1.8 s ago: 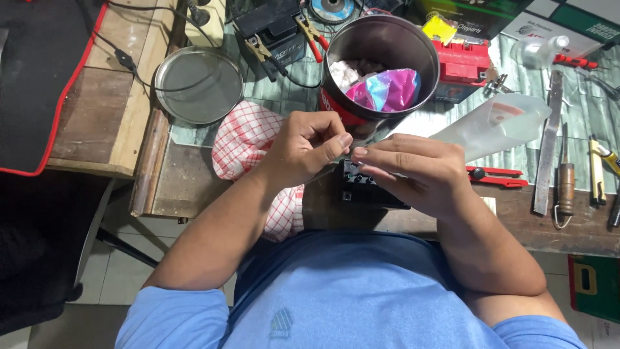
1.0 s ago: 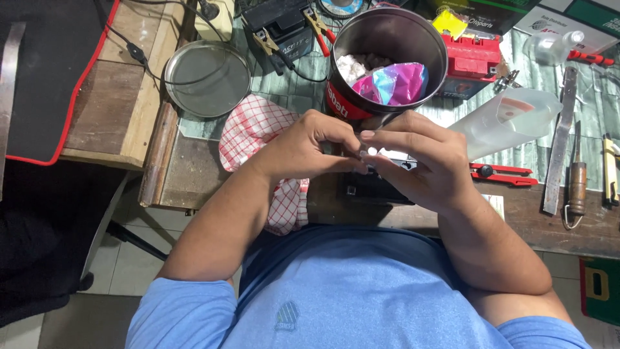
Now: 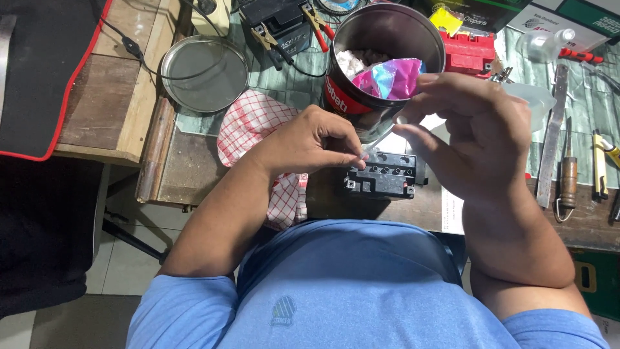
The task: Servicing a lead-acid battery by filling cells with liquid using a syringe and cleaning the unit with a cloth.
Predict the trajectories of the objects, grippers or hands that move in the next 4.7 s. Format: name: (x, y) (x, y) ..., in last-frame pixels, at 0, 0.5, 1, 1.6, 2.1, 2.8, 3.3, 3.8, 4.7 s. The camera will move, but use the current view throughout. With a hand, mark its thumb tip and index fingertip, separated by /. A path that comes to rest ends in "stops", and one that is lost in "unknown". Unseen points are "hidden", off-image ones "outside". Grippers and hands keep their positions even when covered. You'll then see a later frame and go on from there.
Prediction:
syringe with green tip: (378, 141) (369, 147) (365, 150) (364, 150) (384, 147) (497, 168) (457, 169) (443, 163) (443, 159)
small black battery with six cell holes: (381, 175) (381, 175) (381, 175) (381, 175) (381, 175) (381, 175) (381, 175) (354, 189) (350, 182)
left hand: (362, 168)/(363, 162) (361, 169)/(364, 157) (361, 163)/(362, 156) (346, 136)/(340, 144) (347, 133)/(339, 147) (366, 145)/(350, 156) (365, 196)/(362, 137) (339, 207)/(345, 164) (327, 223)/(325, 150)
right hand: (395, 130)/(430, 83) (372, 161)/(382, 122) (367, 153)/(373, 130) (366, 156)/(364, 139) (382, 154)/(383, 143) (515, 184)/(546, 195) (457, 190)/(456, 196) (438, 189)/(441, 192) (435, 198)/(442, 198)

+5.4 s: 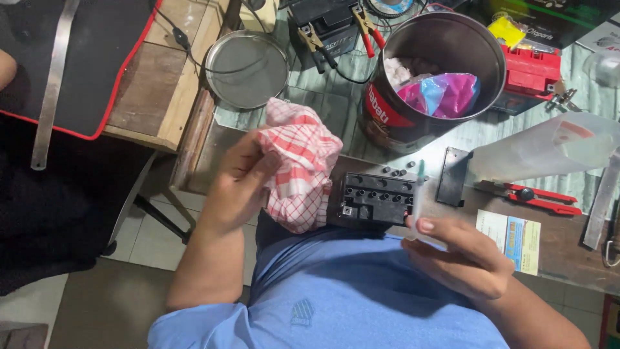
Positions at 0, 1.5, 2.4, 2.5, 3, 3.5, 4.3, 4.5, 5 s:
syringe with green tip: (418, 199) (426, 204) (494, 148) (488, 161) stops
small black battery with six cell holes: (378, 200) (378, 200) (377, 198) (377, 198) (377, 198) (379, 199) (399, 206) (404, 212) (404, 212)
red and white checked cloth: (298, 163) (285, 144) (308, 142) stops
small black rubber cap: (422, 176) (422, 176) (423, 174) (423, 173) (418, 192) (422, 190) (430, 204) (435, 209) (436, 212)
left hand: (277, 157)/(287, 142) (267, 137)/(239, 101) (358, 223)/(378, 169) (361, 223)/(380, 166) (361, 224)/(380, 166) (362, 221)/(381, 164) (385, 235)/(396, 174) (389, 241)/(401, 179) (389, 240)/(404, 176)
right hand: (406, 250)/(418, 250) (418, 269)/(418, 263) (435, 190)/(433, 178) (430, 186)/(427, 171) (421, 201)/(421, 194) (423, 202)/(423, 190) (437, 211)/(430, 201) (442, 218)/(438, 212) (432, 241)/(439, 211)

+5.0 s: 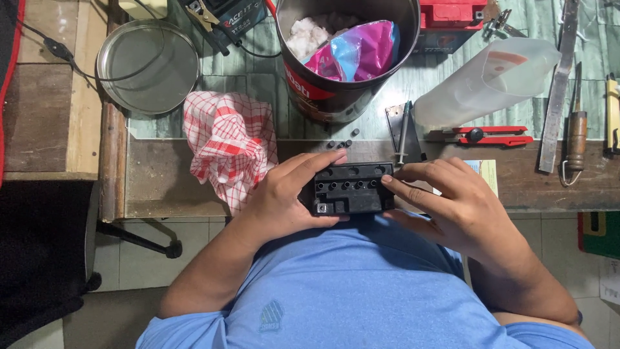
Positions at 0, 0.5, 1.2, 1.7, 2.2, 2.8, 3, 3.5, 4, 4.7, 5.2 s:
left hand: (345, 220)/(341, 152) (343, 219)/(341, 157) (342, 219)/(346, 157) (343, 220)/(345, 157) (342, 219)/(345, 158) (341, 219)/(346, 159) (342, 220)/(345, 159) (343, 219)/(345, 158) (341, 219)/(344, 157) (344, 220)/(345, 164) (345, 220)/(344, 165)
right hand: (386, 212)/(385, 181) (381, 209)/(390, 181) (386, 203)/(389, 186) (384, 202)/(384, 191) (381, 204)/(380, 194) (378, 205)/(375, 192) (383, 207)/(375, 197) (380, 205)/(373, 192) (376, 208)/(372, 187) (389, 145)/(380, 133) (372, 150)/(365, 143)

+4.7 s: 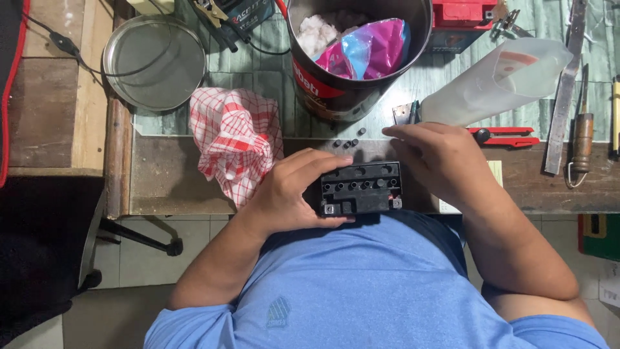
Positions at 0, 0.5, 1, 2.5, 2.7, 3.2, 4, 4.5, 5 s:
small black rubber cap: (361, 131) (364, 137) (397, 176) (392, 180) stops
small black rubber cap: (355, 142) (355, 142) (355, 142) (355, 142) (356, 137) (364, 145) (364, 182) (365, 183) hidden
left hand: (351, 219)/(354, 162) (353, 218)/(353, 162) (355, 217)/(349, 159) (308, 144)/(325, 132) (316, 146)/(329, 137) (318, 146)/(328, 140) (328, 138)/(323, 135) (327, 157)/(323, 149) (343, 171)/(366, 171)
right hand: (397, 143)/(388, 132) (379, 149)/(372, 142) (409, 182)/(399, 174) (394, 141)/(385, 138) (370, 142)/(358, 138) (367, 145)/(363, 141) (372, 184)/(365, 186) (381, 201)/(366, 188) (386, 198)/(370, 186)

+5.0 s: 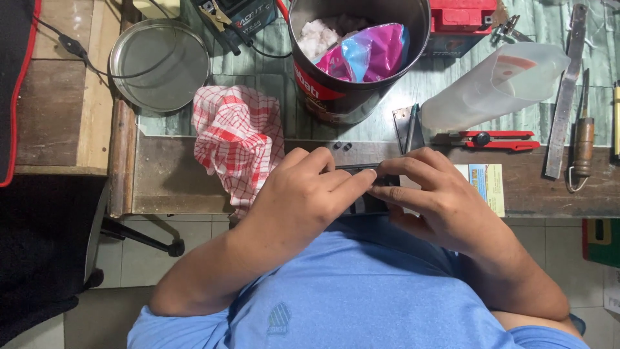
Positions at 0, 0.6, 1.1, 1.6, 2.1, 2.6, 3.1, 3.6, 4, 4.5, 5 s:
small black rubber cap: (347, 146) (347, 146) (347, 146) (347, 144) (361, 149) (370, 141) (385, 142) (345, 183) (333, 187) hidden hidden
small black rubber cap: (337, 145) (337, 145) (337, 145) (337, 144) (318, 141) (327, 185) (325, 188) hidden hidden hidden hidden
left hand: (344, 173)/(367, 173) (356, 208)/(370, 186) (311, 144)/(322, 133) (329, 145)/(345, 136) (316, 143)/(319, 135) (316, 188)/(323, 181) (316, 198)/(321, 186) (324, 206)/(320, 191) (319, 199)/(323, 191) (325, 199)/(322, 189) (331, 200)/(324, 189)
right hand: (386, 200)/(371, 188) (385, 199)/(372, 189) (392, 150)/(373, 148) (367, 150)/(350, 141) (368, 150)/(365, 146) (377, 145)/(377, 146) (384, 148)/(395, 147) (353, 189)/(348, 185) (343, 189)/(334, 185) (341, 189)/(332, 189) (347, 199)/(334, 191)

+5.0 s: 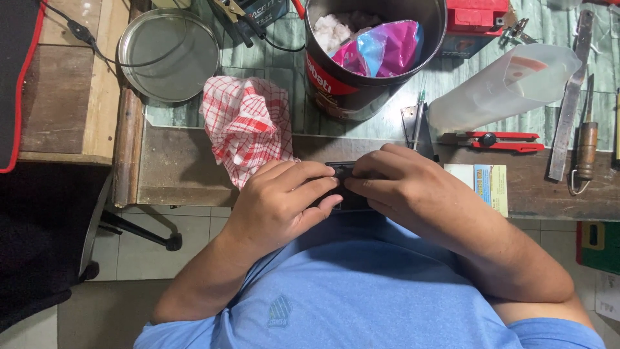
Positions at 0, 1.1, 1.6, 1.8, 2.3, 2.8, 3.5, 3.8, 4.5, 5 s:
syringe with green tip: (418, 121) (418, 121) (418, 121) (418, 121) (417, 120) (391, 131) stops
black battery cover with yellow label: (417, 129) (417, 129) (417, 129) (417, 129) (417, 129) (418, 133) (414, 148) (414, 155) (377, 172) (368, 180)
left hand: (341, 195)/(334, 184) (352, 246)/(366, 178) (358, 241)/(373, 171) (358, 243)/(372, 168) (361, 237)/(370, 161) (361, 238)/(369, 161) (359, 237)/(367, 161) (356, 230)/(362, 154) (337, 205)/(338, 167) (333, 192)/(335, 180)
right hand: (357, 194)/(344, 186) (415, 201)/(414, 173) (446, 164)/(442, 148) (432, 162)/(429, 136) (410, 158)/(406, 147) (418, 180)/(421, 148) (438, 176)/(431, 166) (441, 182)/(436, 170) (409, 187)/(404, 193) (401, 194)/(391, 193)

